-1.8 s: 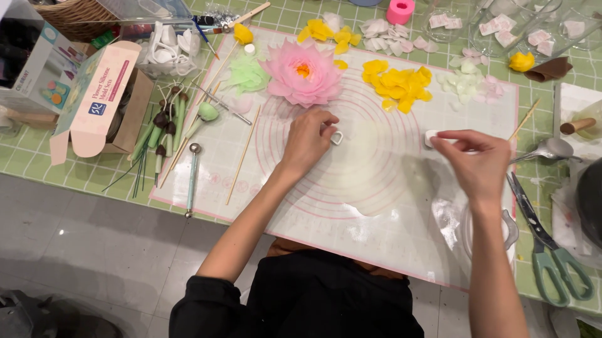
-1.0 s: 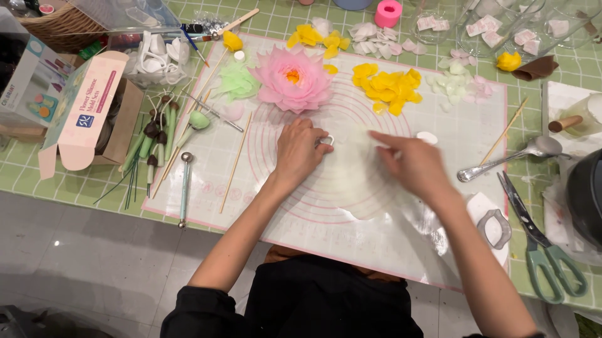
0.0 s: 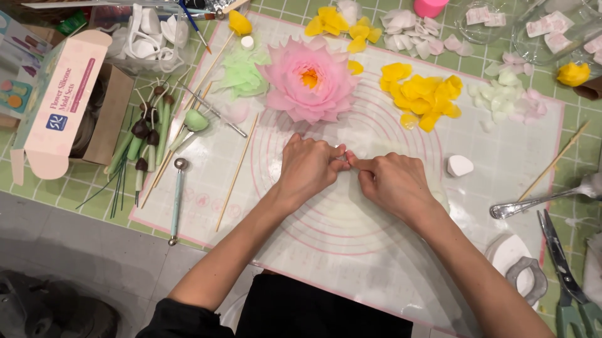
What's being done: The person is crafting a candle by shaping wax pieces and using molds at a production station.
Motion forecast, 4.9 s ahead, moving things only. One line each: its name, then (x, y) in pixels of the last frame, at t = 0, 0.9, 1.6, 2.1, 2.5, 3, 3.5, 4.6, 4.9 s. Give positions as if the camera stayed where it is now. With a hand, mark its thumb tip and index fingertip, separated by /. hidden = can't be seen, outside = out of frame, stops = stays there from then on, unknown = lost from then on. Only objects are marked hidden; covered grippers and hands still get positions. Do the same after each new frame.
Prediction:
small white petal cutter: (345, 157) (337, 145) (338, 141) (339, 129) (318, 152) (323, 154) (327, 149) (317, 151) (314, 151)
left hand: (347, 161)/(343, 157) (340, 155)/(337, 141) (343, 153)/(337, 139) (338, 136)/(338, 128) (324, 162)/(317, 147) (330, 164)/(322, 151) (329, 155)/(322, 159) (324, 147)/(321, 145) (318, 162)/(311, 149)
right hand: (367, 172)/(351, 164) (341, 179)/(344, 130) (341, 180)/(344, 130) (343, 159)/(344, 135) (345, 155)/(338, 141) (335, 176)/(333, 145) (342, 159)/(340, 162) (328, 182)/(332, 144) (332, 183)/(334, 140)

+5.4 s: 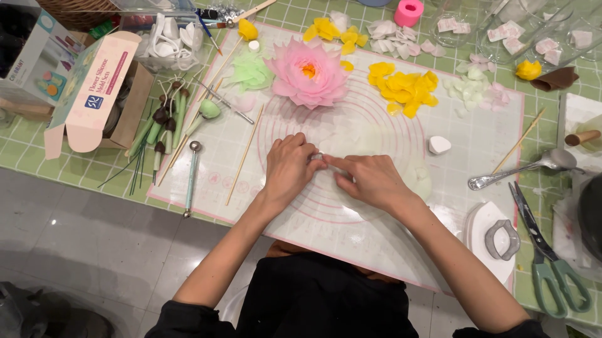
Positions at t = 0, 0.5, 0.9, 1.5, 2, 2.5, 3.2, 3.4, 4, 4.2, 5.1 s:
small white petal cutter: (318, 157) (323, 155) (322, 154) (320, 149) (318, 144) (358, 198) (353, 204) (345, 201) (333, 180) (325, 177) (298, 166)
white silicone petal mold bottom half: hidden hidden hidden hidden hidden (387, 215) (383, 215) (380, 215) (388, 203) (393, 204) (398, 194)
thin translucent wax petal: hidden hidden hidden hidden hidden hidden hidden hidden (356, 194) (359, 189) (398, 193)
left hand: (325, 165)/(315, 156) (323, 159)/(314, 164) (321, 155)/(312, 161) (318, 151)/(313, 150) (307, 148)/(319, 141) (349, 202)/(349, 196) (351, 203)/(343, 200) (346, 200)/(341, 197) (328, 179)/(331, 175) (291, 161)/(290, 152) (395, 197)/(390, 192)
right hand: (337, 179)/(326, 159) (337, 168)/(330, 168) (338, 170)/(327, 164) (324, 186)/(330, 142) (337, 171)/(340, 139) (355, 213)/(354, 190) (353, 215)/(349, 190) (348, 216)/(346, 188) (358, 196)/(354, 197) (366, 193)/(359, 191) (417, 191)/(396, 175)

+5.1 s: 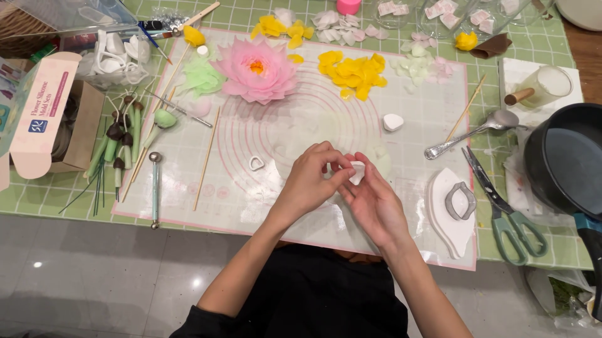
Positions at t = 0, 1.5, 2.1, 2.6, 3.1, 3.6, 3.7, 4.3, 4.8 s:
white silicone petal mold top half: (392, 122) (398, 116) (401, 122) (410, 159) (406, 163) (398, 169) (397, 169) (392, 162) (398, 154)
white silicone petal mold bottom half: (357, 172) (399, 164) (410, 161) (407, 164) (404, 166) (399, 173) (397, 173) (393, 165) (401, 160)
thin translucent wax petal: (356, 170) (399, 162) (410, 159) hidden hidden hidden hidden hidden hidden
left hand: (352, 174)/(348, 170) (391, 125)/(396, 109) (390, 133)/(397, 128) (408, 179)/(412, 148) (408, 179)/(412, 143) (402, 170)/(405, 156) (401, 170)/(404, 156) (392, 158)/(397, 149) (395, 156)/(394, 143)
right hand: (372, 165)/(353, 154) (419, 163)/(397, 155) (428, 162)/(411, 151) (432, 157)/(409, 151) (418, 163)/(401, 150) (401, 177)/(399, 159) (400, 176)/(399, 160) (396, 167)/(394, 151) (424, 155)/(400, 144)

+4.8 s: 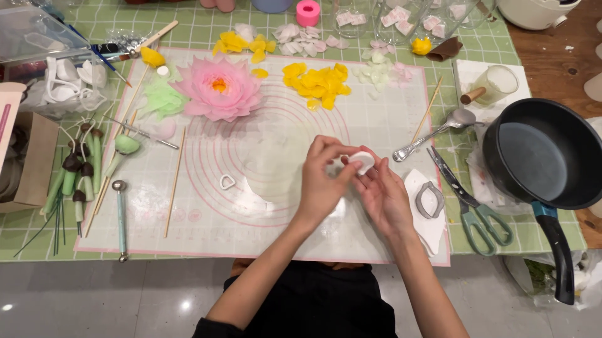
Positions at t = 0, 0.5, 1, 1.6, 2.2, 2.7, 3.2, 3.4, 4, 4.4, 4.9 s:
white silicone petal mold top half: (361, 161) (351, 204) stops
white silicone petal mold bottom half: (365, 166) (381, 168) (376, 174) (377, 169) (360, 171) (323, 172) (287, 161) (274, 157) hidden hidden hidden
left hand: (357, 164)/(355, 151) (356, 189)/(354, 181) (371, 175)/(366, 165) (358, 103)/(358, 103) (226, 142)/(228, 138) (241, 168)/(235, 163) (236, 163)/(235, 149) (239, 161)/(233, 137) (243, 158)/(238, 139) (238, 158)/(233, 140) (250, 165)/(240, 138)
right hand: (385, 160)/(363, 151) (398, 166)/(382, 154) (389, 172)/(378, 162) (392, 168)/(380, 157) (375, 156)/(358, 153) (317, 167)/(311, 163) (267, 164)/(263, 154) (263, 164)/(253, 149) (255, 162)/(255, 152) (252, 165)/(250, 161) (257, 158)/(257, 155)

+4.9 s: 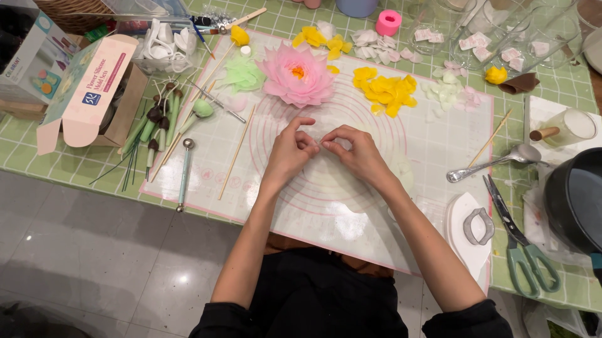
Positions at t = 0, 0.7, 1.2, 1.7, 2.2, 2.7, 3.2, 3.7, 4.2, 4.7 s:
white silicone petal mold top half: (401, 213) (401, 213) (401, 213) hidden hidden hidden hidden (401, 210) (423, 174) (425, 179)
white silicone petal mold bottom half: hidden (346, 143) (359, 141) (382, 153) (383, 162) (385, 159) (399, 161) (451, 172) (440, 178) (428, 184)
thin translucent wax petal: (319, 143) (318, 143) (321, 134) (360, 144) (383, 159) (386, 157) (399, 159) (452, 170) hidden hidden
left hand: (317, 149)/(313, 122) (326, 156)/(322, 124) (316, 138)/(315, 126) (352, 143)/(351, 144) (380, 158)/(376, 156) (383, 154)/(379, 154) (398, 155)/(393, 141) (403, 227)/(412, 206) (442, 189)/(428, 164) (437, 199)/(441, 159)
right hand: (326, 144)/(326, 141) (327, 143)/(326, 141) (340, 141)/(337, 145) (394, 148)/(379, 132) (394, 162)/(383, 147) (392, 160)/(384, 145) (410, 162)/(398, 148) (466, 178)/(453, 162) (453, 178)/(429, 161) (440, 181)/(430, 164)

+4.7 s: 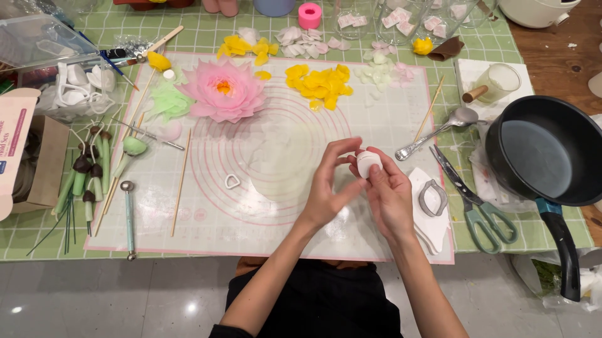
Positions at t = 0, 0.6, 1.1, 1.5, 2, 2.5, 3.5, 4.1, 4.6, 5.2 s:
white silicone petal mold top half: (369, 163) (353, 167) (355, 165) (360, 165) (353, 166) (358, 197) (355, 196) (355, 196) hidden hidden
white silicone petal mold bottom half: (367, 169) (353, 171) (355, 170) (357, 171) (361, 172) (382, 166) (385, 166) (364, 161) (324, 155) (292, 146)
left hand: (370, 185)/(364, 146) (352, 166)/(353, 158) (347, 163)/(348, 156) (353, 184)/(357, 150) (351, 180)/(351, 159) (357, 213)/(358, 188) (368, 108)/(371, 108) (250, 152)/(247, 148) (262, 150)/(259, 148) (269, 147)/(263, 135)
right hand: (376, 165)/(365, 149) (354, 172)/(352, 158) (355, 171)/(351, 156) (367, 161)/(357, 146) (366, 169)/(355, 156) (398, 164)/(378, 153) (395, 167)/(384, 156) (377, 152)/(361, 141) (322, 148)/(312, 142) (276, 151)/(272, 139)

